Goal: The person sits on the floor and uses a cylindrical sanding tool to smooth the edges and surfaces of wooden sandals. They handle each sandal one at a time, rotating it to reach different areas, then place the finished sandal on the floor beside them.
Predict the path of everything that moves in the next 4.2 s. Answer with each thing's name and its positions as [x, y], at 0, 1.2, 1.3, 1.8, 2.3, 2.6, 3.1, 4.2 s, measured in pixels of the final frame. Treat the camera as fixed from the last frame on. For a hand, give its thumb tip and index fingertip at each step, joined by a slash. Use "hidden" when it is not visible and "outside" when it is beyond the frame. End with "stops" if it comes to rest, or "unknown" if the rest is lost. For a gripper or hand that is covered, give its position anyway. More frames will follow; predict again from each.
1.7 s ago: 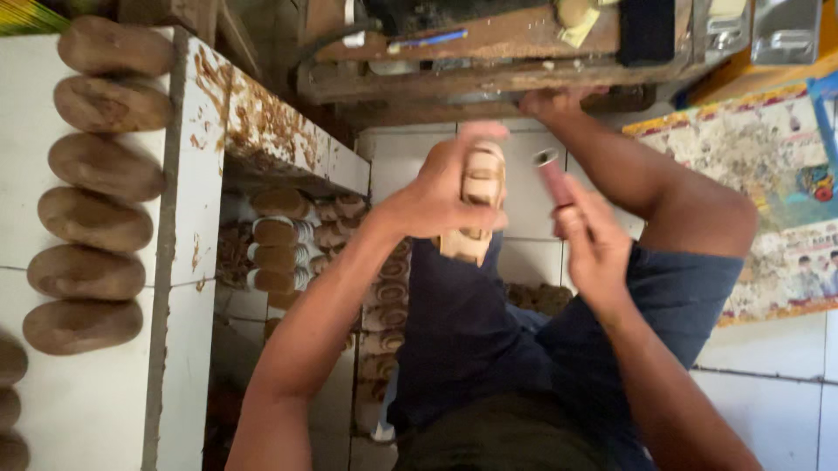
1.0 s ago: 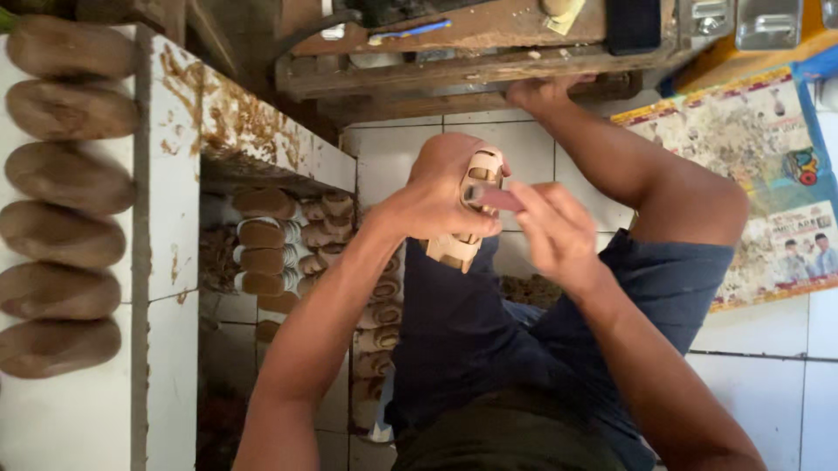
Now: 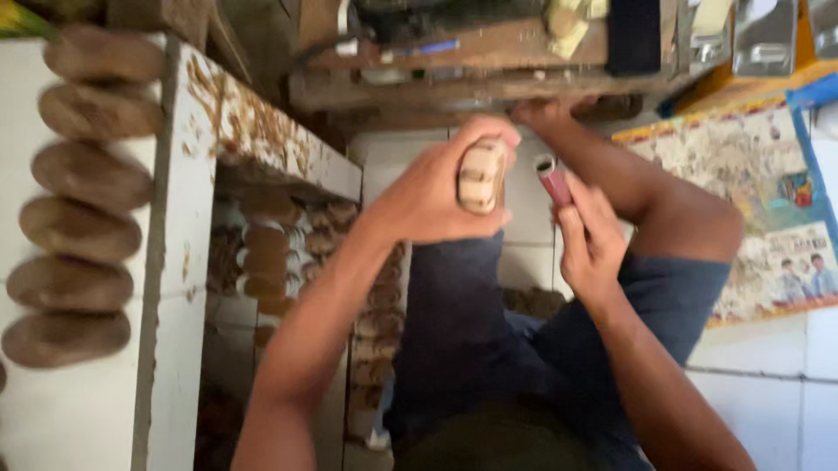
reddish cylindrical sanding tube: [555, 183] [550, 210] [505, 204] [536, 189] [545, 218] [548, 214] [516, 211] [571, 175]
small beige strappy sandal: [481, 177] [496, 189] [505, 187] [485, 186] [498, 218] [494, 222] [496, 221] [476, 211]
left hand: [504, 220]/[512, 143] [507, 231]/[521, 163] [517, 228]/[525, 161] [509, 224]/[516, 154] [506, 238]/[522, 177] [505, 234]/[522, 182] [511, 236]/[526, 175] [465, 204]/[479, 182]
right hand: [567, 206]/[567, 176] [565, 217]/[567, 189] [540, 224]/[546, 198] [545, 213]/[545, 184] [556, 226]/[560, 198] [560, 226]/[560, 197] [544, 236]/[545, 206] [575, 213]/[586, 179]

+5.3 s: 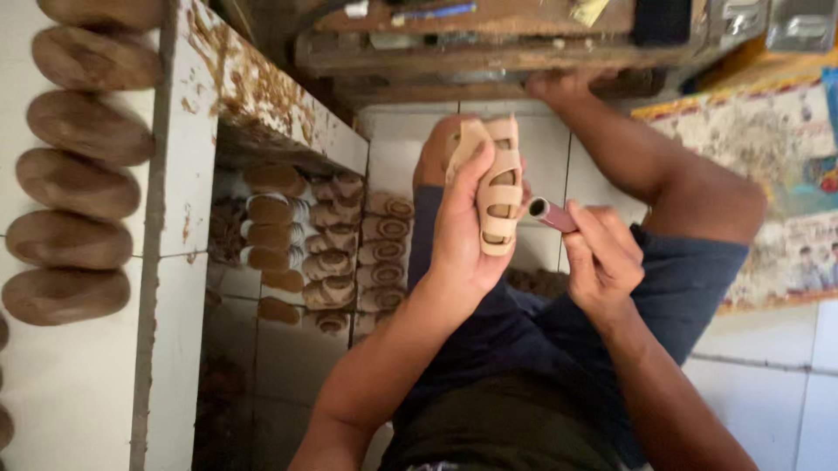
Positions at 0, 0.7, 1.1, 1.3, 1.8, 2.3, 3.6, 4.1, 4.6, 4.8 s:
reddish cylindrical sanding tube: [555, 216] [553, 192] [534, 194] [501, 213] [519, 213] [537, 184] [507, 172] [541, 183] [667, 206] [619, 294]
small beige strappy sandal: [492, 183] [467, 159] [479, 157] [486, 158] [484, 165] [482, 175] [488, 188] [482, 182] [540, 199] [522, 214]
left hand: [480, 145]/[502, 148] [455, 125]/[445, 96] [482, 128]/[458, 91] [487, 128]/[463, 94] [482, 137]/[464, 98] [486, 157]/[474, 118] [489, 169]/[473, 118] [490, 169]/[474, 116] [433, 143]/[503, 118] [426, 140]/[518, 143]
right hand: [570, 222]/[573, 195] [565, 212]/[566, 182] [551, 207]/[548, 181] [533, 225]/[533, 199] [536, 220]/[530, 196] [553, 196]/[548, 170] [541, 196]/[545, 169] [554, 196]/[550, 169] [595, 239]/[577, 229] [534, 259]/[571, 212]

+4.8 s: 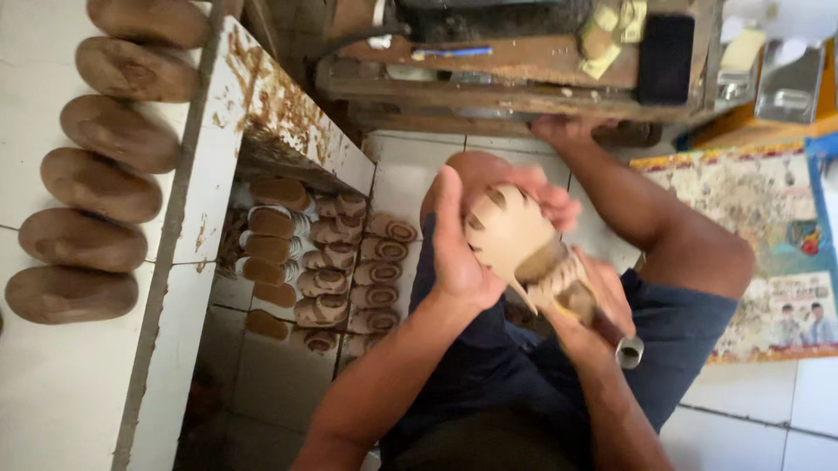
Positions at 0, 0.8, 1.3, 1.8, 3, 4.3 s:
reddish cylindrical sanding tube: [614, 336] hidden hidden [722, 286] hidden [522, 246]
small beige strappy sandal: [529, 253] [337, 311] [302, 334] hidden [314, 333] [314, 333]
small beige strappy sandal: [393, 229] [393, 229] [393, 229] [394, 233] [388, 216] [485, 209]
left hand: [443, 174]/[532, 186] [344, 304]/[342, 308] [317, 311]/[294, 351] [406, 219]/[374, 217] [348, 202]/[398, 188] [493, 179]/[488, 142]
right hand: [533, 295]/[572, 253] [681, 243]/[690, 242] [693, 276]/[693, 270] [670, 282]/[673, 280] [568, 179]/[561, 153] [533, 251]/[532, 225]

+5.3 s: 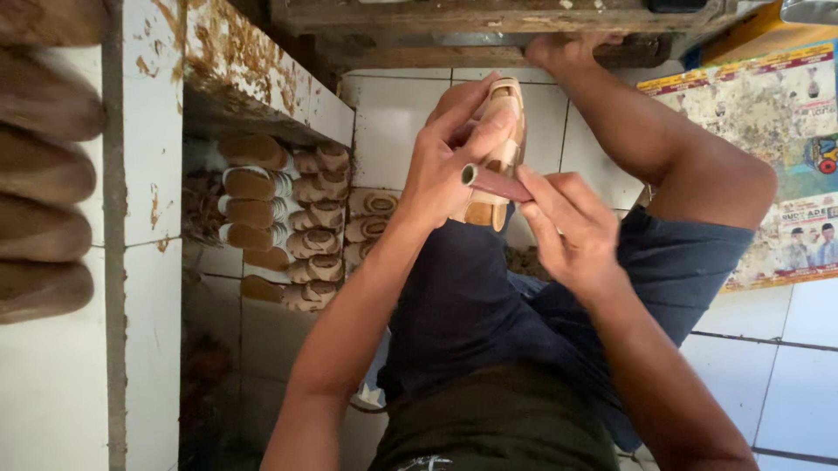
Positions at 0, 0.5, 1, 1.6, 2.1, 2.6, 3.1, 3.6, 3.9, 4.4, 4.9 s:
reddish cylindrical sanding tube: [496, 184] [513, 152] [526, 178] [532, 153] [602, 159] [536, 165] [548, 173] [499, 162] [557, 151] [508, 150] [532, 166]
small beige strappy sandal: [494, 154] [491, 159] [489, 159] [488, 168] [478, 160] [477, 170] [486, 179] [485, 179] [493, 127] [510, 138] [494, 135]
left hand: [503, 120]/[497, 78] [491, 114]/[495, 81] [490, 118]/[496, 90] [478, 123]/[496, 111] [508, 187]/[493, 88] [501, 194]/[516, 120] [502, 201]/[525, 129] [506, 200]/[528, 123] [517, 188]/[521, 87] [518, 188]/[540, 104] [509, 185]/[529, 98]
right hand: [534, 212]/[535, 183] [542, 182]/[545, 153] [542, 188]/[544, 159] [557, 174]/[558, 141] [599, 186]/[599, 154] [551, 181]/[550, 151] [564, 182]/[566, 152] [525, 190]/[527, 162] [570, 174]/[577, 141] [547, 175]/[549, 144] [552, 174]/[554, 146]

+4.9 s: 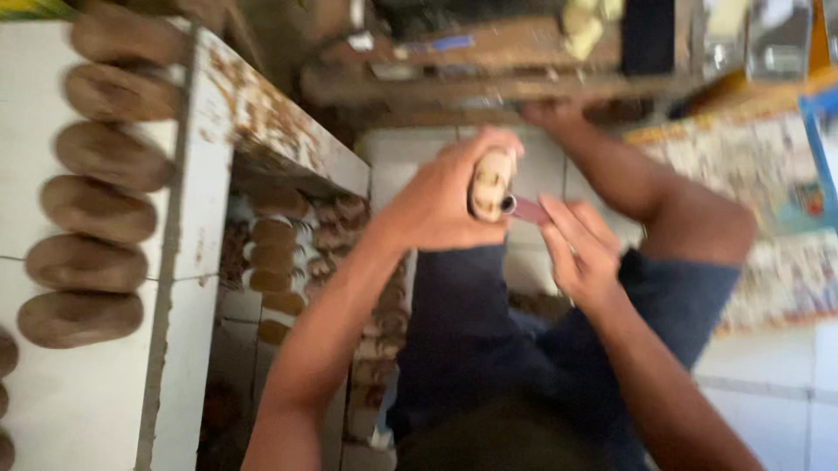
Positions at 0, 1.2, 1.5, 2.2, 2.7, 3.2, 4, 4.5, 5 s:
reddish cylindrical sanding tube: [528, 209] [551, 209] [544, 218] [591, 156] [515, 243] [532, 251] [535, 252] [485, 234] [515, 238]
small beige strappy sandal: [491, 183] [502, 210] [500, 196] [562, 236] [492, 204] [486, 206] [467, 189] [470, 189] [473, 198]
left hand: [507, 226]/[519, 152] [512, 227]/[524, 166] [514, 223]/[525, 160] [585, 217]/[542, 152] [487, 173]/[498, 167] [480, 171]/[495, 167] [458, 157]/[477, 139] [464, 154]/[447, 126] [466, 161]/[454, 132]
right hand: [546, 216]/[545, 192] [561, 215]/[561, 188] [560, 223]/[558, 198] [534, 206]/[541, 174] [546, 259]/[547, 233] [550, 253]/[549, 232] [553, 263]/[551, 240] [511, 245]/[509, 222] [532, 245]/[523, 221]

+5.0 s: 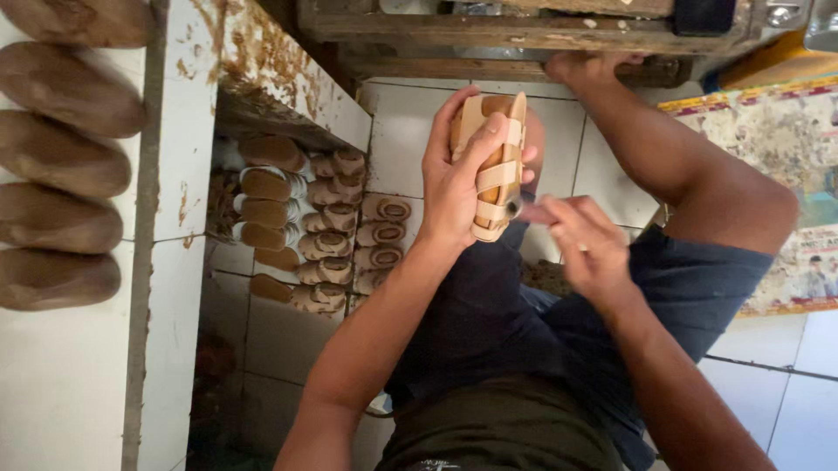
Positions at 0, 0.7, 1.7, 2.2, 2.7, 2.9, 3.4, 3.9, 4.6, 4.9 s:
reddish cylindrical sanding tube: [534, 212] [509, 200] [570, 168] [550, 181] [591, 170] [669, 186] [639, 288] [644, 195] [702, 199] [676, 193]
small beige strappy sandal: [494, 165] [503, 175] [501, 184] [504, 189] [523, 238] [548, 214] [548, 219] [395, 209] [339, 179] [333, 172]
left hand: [492, 123]/[478, 85] [514, 138]/[502, 98] [499, 144]/[497, 113] [512, 142]/[503, 115] [559, 194]/[560, 146] [492, 124]/[550, 133] [447, 124]/[557, 157] [381, 230]/[377, 210] [342, 151]/[319, 177] [337, 164]/[319, 179]
right hand: [552, 221]/[546, 194] [545, 216]/[545, 190] [585, 187]/[587, 156] [569, 196]/[577, 166] [604, 206]/[580, 204] [620, 227]/[593, 200] [564, 243]/[607, 213] [601, 200]/[603, 177] [664, 207]/[664, 198] [639, 201]/[641, 202]

